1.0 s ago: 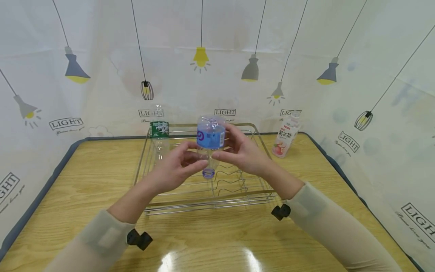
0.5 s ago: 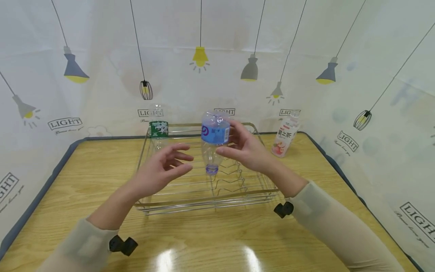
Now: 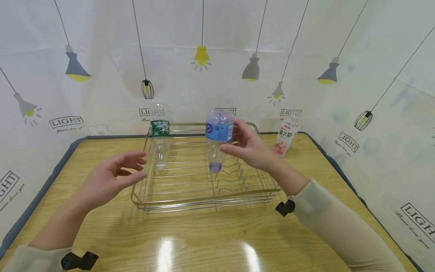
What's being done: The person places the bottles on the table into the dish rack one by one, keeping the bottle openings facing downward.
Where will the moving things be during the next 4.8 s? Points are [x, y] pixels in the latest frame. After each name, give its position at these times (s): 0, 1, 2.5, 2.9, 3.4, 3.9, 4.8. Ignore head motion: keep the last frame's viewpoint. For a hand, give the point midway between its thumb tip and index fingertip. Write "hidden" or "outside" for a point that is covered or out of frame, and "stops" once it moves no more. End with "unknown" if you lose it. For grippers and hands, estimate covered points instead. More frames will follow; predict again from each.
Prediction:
clear bottle with blue label: [218, 139] [207, 119] [177, 107] [179, 118] [179, 131] [179, 137] [180, 138]
left hand: [152, 163] [144, 172] stops
right hand: [221, 133] [211, 114] [183, 103] [183, 113] [184, 125] [184, 132] [186, 132]

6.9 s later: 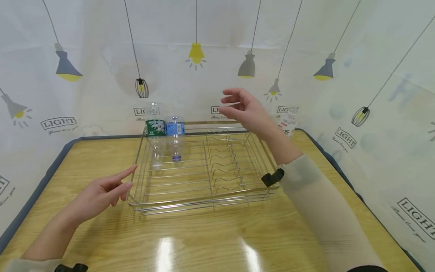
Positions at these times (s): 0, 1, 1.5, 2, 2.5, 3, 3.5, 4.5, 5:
pink peach tea bottle: [286, 129] [286, 129] [286, 129] [283, 132] [283, 132] [286, 121] [278, 111] [222, 140] [207, 148]
left hand: [139, 172] [139, 172] [139, 172] [139, 172] [139, 172] [139, 172] [138, 171] [173, 151] [200, 138]
right hand: [222, 102] [298, 112] [299, 123] [287, 129] [284, 130] [285, 119] [279, 110] [225, 135] [211, 142]

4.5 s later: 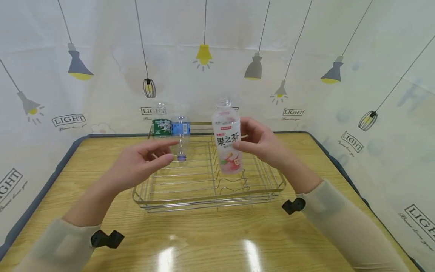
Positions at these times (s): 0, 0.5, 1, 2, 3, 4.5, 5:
pink peach tea bottle: [228, 141] [213, 148] [211, 149] [202, 146] [205, 149] [208, 146] [208, 140]
left hand: [179, 150] [206, 139] [206, 136] [185, 143] [184, 144] [196, 156] [197, 150]
right hand: [231, 136] [216, 142] [214, 143] [225, 149] [230, 147] [235, 128] [229, 129]

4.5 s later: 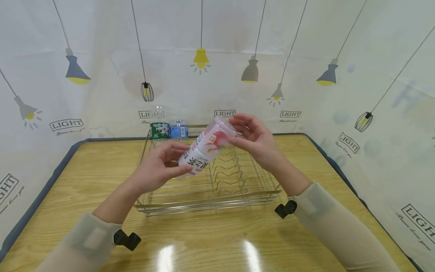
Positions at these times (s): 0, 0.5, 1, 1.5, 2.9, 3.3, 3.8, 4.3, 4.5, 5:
pink peach tea bottle: [206, 148] [205, 142] [202, 138] [203, 138] [209, 133] [212, 126] [213, 119] [205, 106] [200, 102] [194, 100]
left hand: [194, 158] [194, 153] [196, 146] [198, 148] [166, 156] [143, 174] [141, 184] stops
right hand: [232, 130] [226, 131] [216, 140] [211, 139] [217, 131] [218, 124] [219, 118] [212, 107] [207, 104] [201, 102]

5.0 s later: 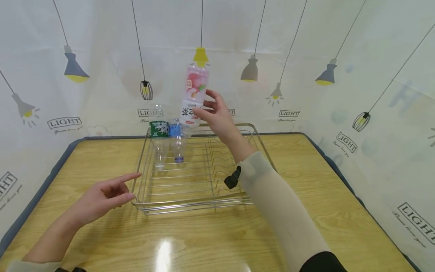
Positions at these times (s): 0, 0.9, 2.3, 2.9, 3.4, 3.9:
pink peach tea bottle: [194, 99] [195, 123] [197, 132] stops
right hand: [200, 101] [200, 120] [202, 130] [203, 130] [203, 130] [208, 126]

